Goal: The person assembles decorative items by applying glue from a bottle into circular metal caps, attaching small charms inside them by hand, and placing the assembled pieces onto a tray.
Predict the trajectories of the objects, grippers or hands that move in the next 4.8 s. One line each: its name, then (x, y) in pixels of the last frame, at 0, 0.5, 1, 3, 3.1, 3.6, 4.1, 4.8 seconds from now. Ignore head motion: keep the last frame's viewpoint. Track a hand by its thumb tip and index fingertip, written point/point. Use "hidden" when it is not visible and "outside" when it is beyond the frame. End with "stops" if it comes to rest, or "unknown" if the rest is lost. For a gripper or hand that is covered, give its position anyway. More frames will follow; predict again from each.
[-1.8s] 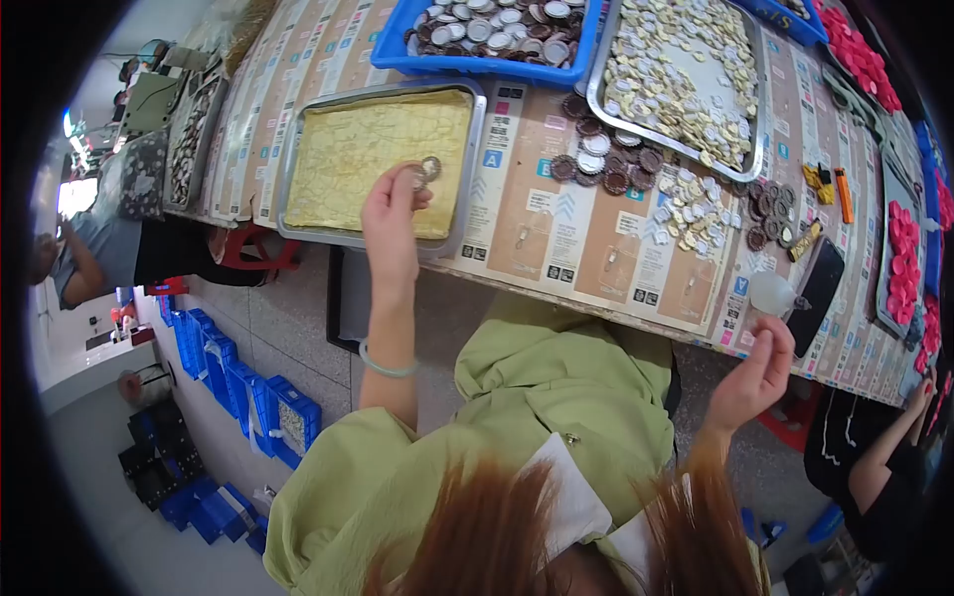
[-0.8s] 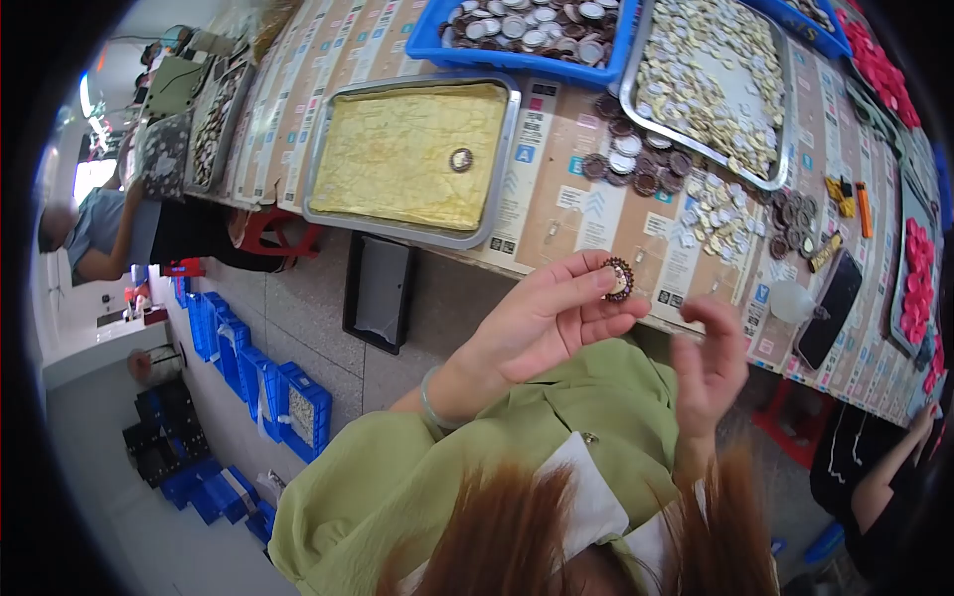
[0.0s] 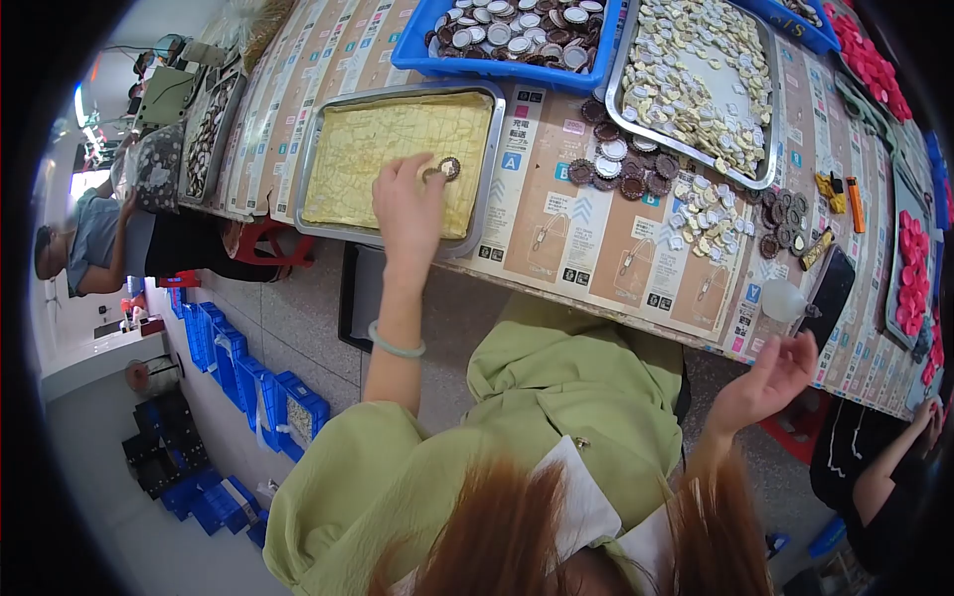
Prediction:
translucent glue bottle: (784, 301) (789, 310) (725, 309) (733, 345) (734, 346) (747, 345) (793, 301) (785, 302)
brown metal cap: (581, 171) (586, 188) (652, 273) hidden hidden (649, 285) (641, 270) (621, 274)
left hand: (432, 170)/(420, 156) (595, 193)/(592, 183) (637, 269)/(666, 251) unknown
right hand: (764, 339)/(795, 326) (776, 307)/(795, 291) (712, 331)/(738, 275) (713, 365)/(756, 341) (714, 368)/(756, 342) (743, 364)/(771, 341) (784, 304)/(810, 299) (682, 247)/(682, 237)

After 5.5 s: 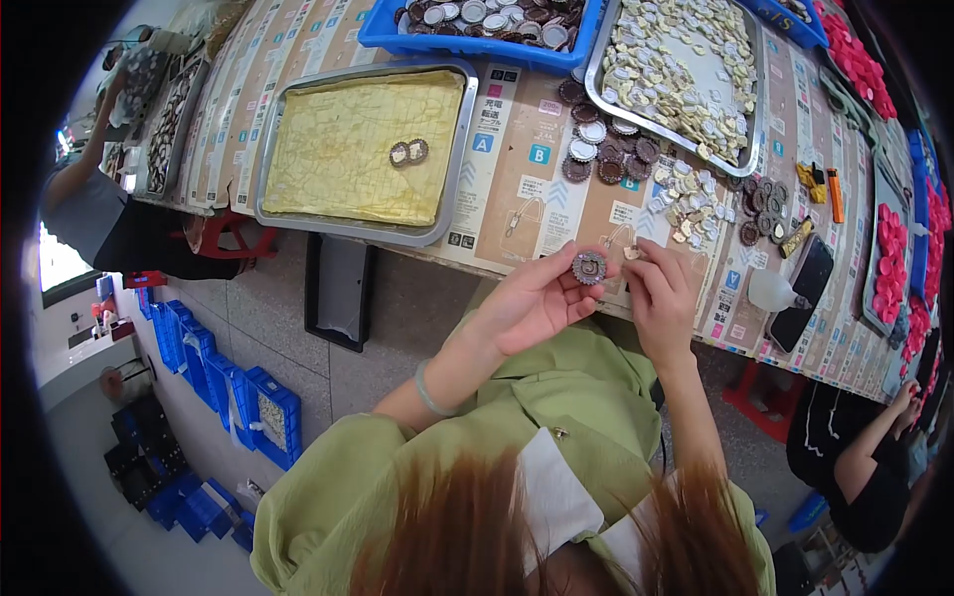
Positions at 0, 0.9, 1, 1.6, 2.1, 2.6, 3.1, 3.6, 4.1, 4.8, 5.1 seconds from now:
translucent glue bottle: (772, 292) (772, 292) (772, 292) (772, 292) (772, 292) (772, 292) (772, 292) (772, 292) (776, 292) (715, 304) (740, 348)
brown metal cap: (589, 267) (610, 274) (617, 275) (624, 284) (626, 295) (635, 294) (638, 293) (540, 207) (535, 204) (527, 199) (527, 199)
brown metal cap: (575, 170) (575, 170) (575, 170) (575, 170) (575, 170) (575, 170) (575, 170) (575, 170) (575, 160) (641, 282) (631, 272)
small gold and white charm: (630, 252) (611, 275) (615, 276) (624, 283) (623, 293) (631, 295) (637, 293) hidden hidden (527, 200) (527, 200)
left hand: (565, 246)/(599, 250) (594, 252)/(621, 254) (596, 252)/(623, 255) (599, 257)/(628, 261) (603, 265)/(626, 268) (613, 273)/(641, 274) (613, 271)/(636, 275) (556, 218)/(553, 201) (580, 174)/(577, 148) (627, 275)/(648, 250) (606, 253)/(639, 241)
right hand: (634, 272)/(637, 261) (618, 292)/(623, 280) (621, 292)/(624, 279) (626, 317)/(639, 285) (617, 315)/(637, 295) (625, 313)/(657, 288) (632, 307)/(658, 285) (646, 310)/(680, 286) (764, 283)/(785, 276) (710, 325)/(723, 276) (725, 372)/(765, 336)

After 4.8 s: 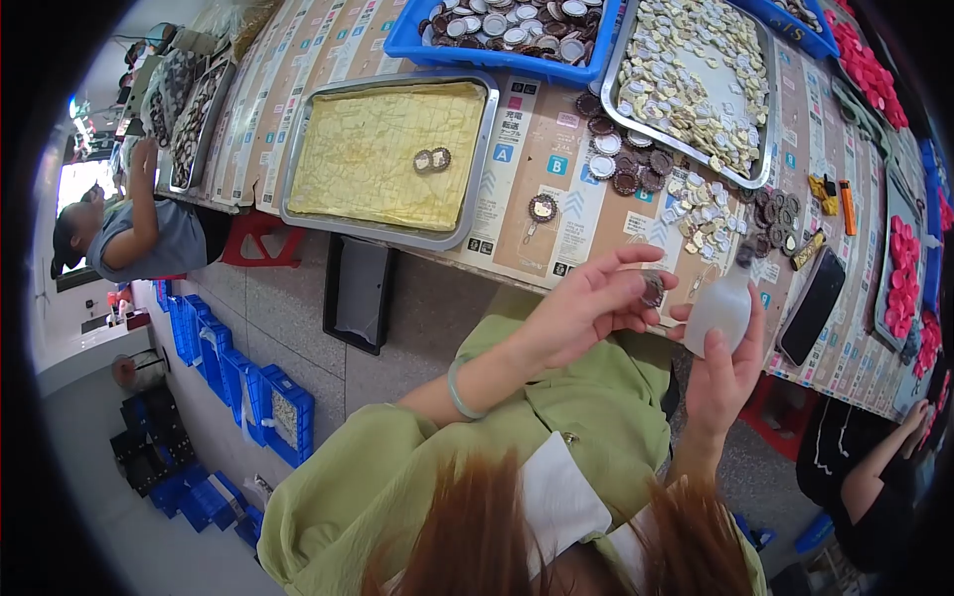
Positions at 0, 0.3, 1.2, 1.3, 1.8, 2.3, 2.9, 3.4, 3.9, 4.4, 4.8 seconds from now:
translucent glue bottle: (720, 310) (742, 353) (734, 350) (733, 349) (787, 307) (778, 294) stops
brown metal cap: (650, 289) (642, 280) (649, 285) (652, 289) (635, 267) (637, 261) (635, 269) (643, 277) (641, 278) (641, 279) (645, 284)
small gold and white charm: hidden hidden hidden hidden hidden hidden hidden (689, 268) (686, 267) (668, 279) (643, 284)
left hand: (636, 281)/(657, 258) (616, 260)/(649, 250) (626, 269)/(658, 259) (627, 271)/(658, 262) (610, 255)/(639, 240) (612, 251)/(638, 237) (611, 252)/(640, 244) (620, 258)/(648, 255) (620, 261)/(646, 257) (623, 263)/(648, 259) (628, 269)/(651, 266)
right hand: (715, 331)/(729, 285) (728, 376)/(769, 343) (710, 368)/(755, 342) (711, 366)/(756, 339) (780, 317)/(801, 311) (733, 274)/(744, 270) (714, 265)/(715, 259) (704, 279)/(711, 270) (689, 279)/(704, 265) (675, 288)/(689, 274) (652, 299)/(655, 289)

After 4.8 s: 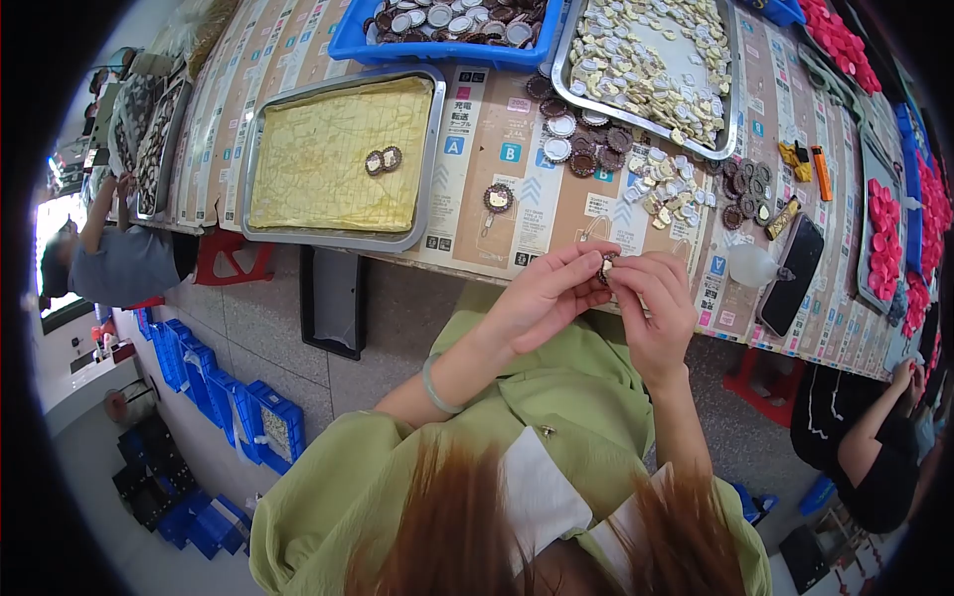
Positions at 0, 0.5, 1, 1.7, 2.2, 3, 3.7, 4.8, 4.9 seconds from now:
translucent glue bottle: (753, 267) (753, 267) (753, 267) (761, 273) (692, 292) (696, 325) (700, 324) (753, 267) (753, 267)
brown metal cap: (608, 268) (606, 275) (580, 250) (537, 195) stops
brown metal cap: (558, 149) (558, 149) (558, 149) (596, 215) (624, 270) (615, 265) (617, 268) (600, 254) (601, 254)
small gold and white charm: (607, 268) (604, 272) hidden hidden (536, 194) stops
left hand: (590, 254)/(615, 248) (604, 279)/(618, 259) (577, 257)/(584, 238) (549, 147)/(550, 126) (607, 265)/(631, 245) (591, 254)/(621, 236) (594, 257)/(623, 241) (576, 243)/(603, 229) (577, 244)/(604, 230)
right hand: (618, 283)/(620, 272) (660, 281)/(655, 262) (682, 284)/(679, 271) (748, 272)/(763, 257) (686, 307)/(690, 257) (670, 345)/(719, 316) (678, 337)/(722, 318) (670, 225)/(678, 217) (669, 232)/(679, 223)

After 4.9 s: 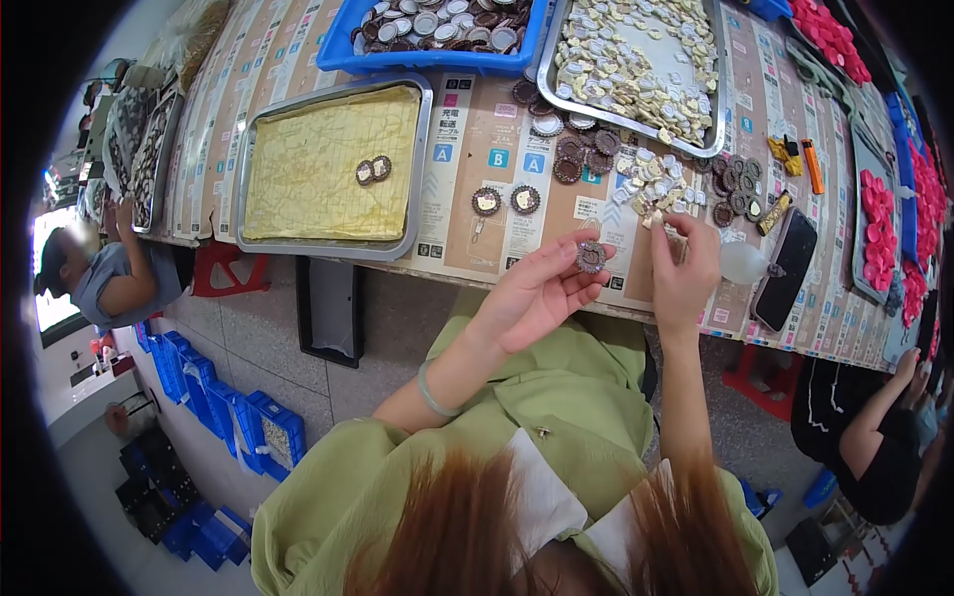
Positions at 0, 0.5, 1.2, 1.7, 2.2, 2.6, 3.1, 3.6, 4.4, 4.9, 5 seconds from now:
translucent glue bottle: (744, 264) (744, 264) (744, 264) (744, 264) (722, 286) (683, 288) (721, 319) (713, 320) (701, 322) (754, 266) (753, 265)
brown metal cap: (590, 256) (602, 262) (591, 272) (546, 244) (506, 220) stops
brown metal cap: (566, 170) (566, 170) (566, 170) (566, 170) (608, 230) (628, 282) (605, 260) (613, 267) (614, 271) (599, 255) (598, 252)
small gold and white charm: (657, 219) (600, 262) (589, 269) (546, 243) (506, 220) stops
left hand: (565, 247)/(593, 232) (582, 254)/(606, 240) (586, 269)/(600, 254) (537, 183)/(539, 161) (605, 232)/(604, 219) (615, 283)/(630, 263) (577, 247)/(608, 232) (584, 251)/(616, 241) (587, 254)/(619, 246) (574, 252)/(601, 226) (574, 251)/(597, 222)
right hand: (658, 232)/(668, 223) (614, 278)/(617, 265) (655, 283)/(657, 271) (742, 295)/(784, 294) (721, 291)/(729, 266) (691, 299)/(681, 255) (705, 340)/(745, 307) unknown

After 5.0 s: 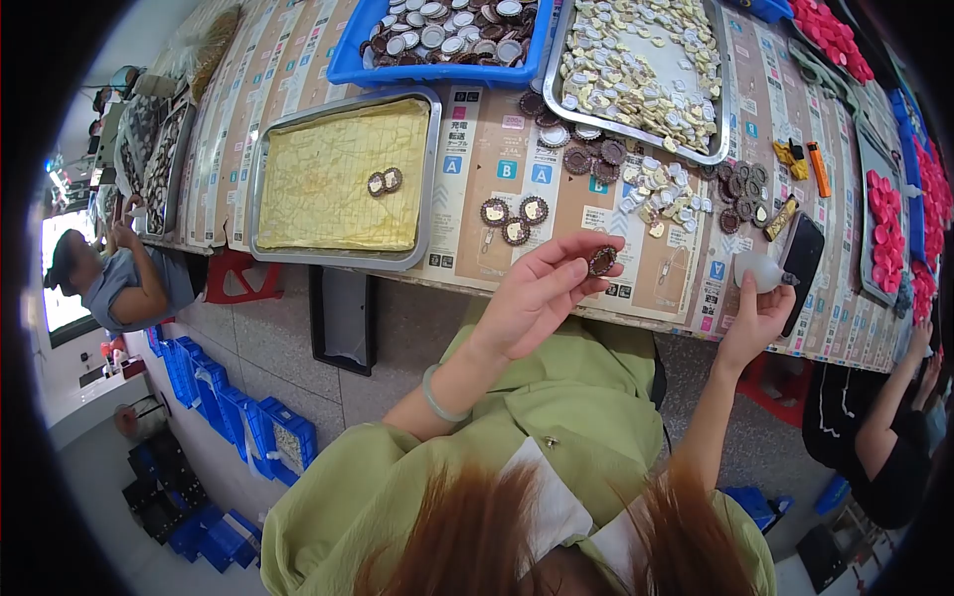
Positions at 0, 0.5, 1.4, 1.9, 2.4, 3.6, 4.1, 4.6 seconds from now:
translucent glue bottle: (759, 271) (735, 298) (702, 318) (700, 323) (755, 266) stops
brown metal cap: (602, 261) (598, 258) (604, 280) (601, 280) (581, 258) (610, 267) (605, 267) (604, 286)
small gold and white charm: (656, 228) (656, 228) (656, 228) (656, 228) (656, 228) (610, 269) (603, 265) (604, 283)
left hand: (579, 260)/(602, 231) (571, 247)/(601, 230) (580, 259)/(618, 264) (580, 257)/(617, 261) (557, 249)/(579, 233) (591, 269)/(611, 247) (598, 275)/(612, 241) (601, 287)/(612, 264)
right hand: (753, 275)/(771, 272) (733, 314)/(754, 284) (699, 328)/(725, 305) (696, 333)/(725, 309) (750, 274)/(778, 269) (613, 284)/(623, 274) (614, 297)/(618, 278) (654, 296)/(654, 281)

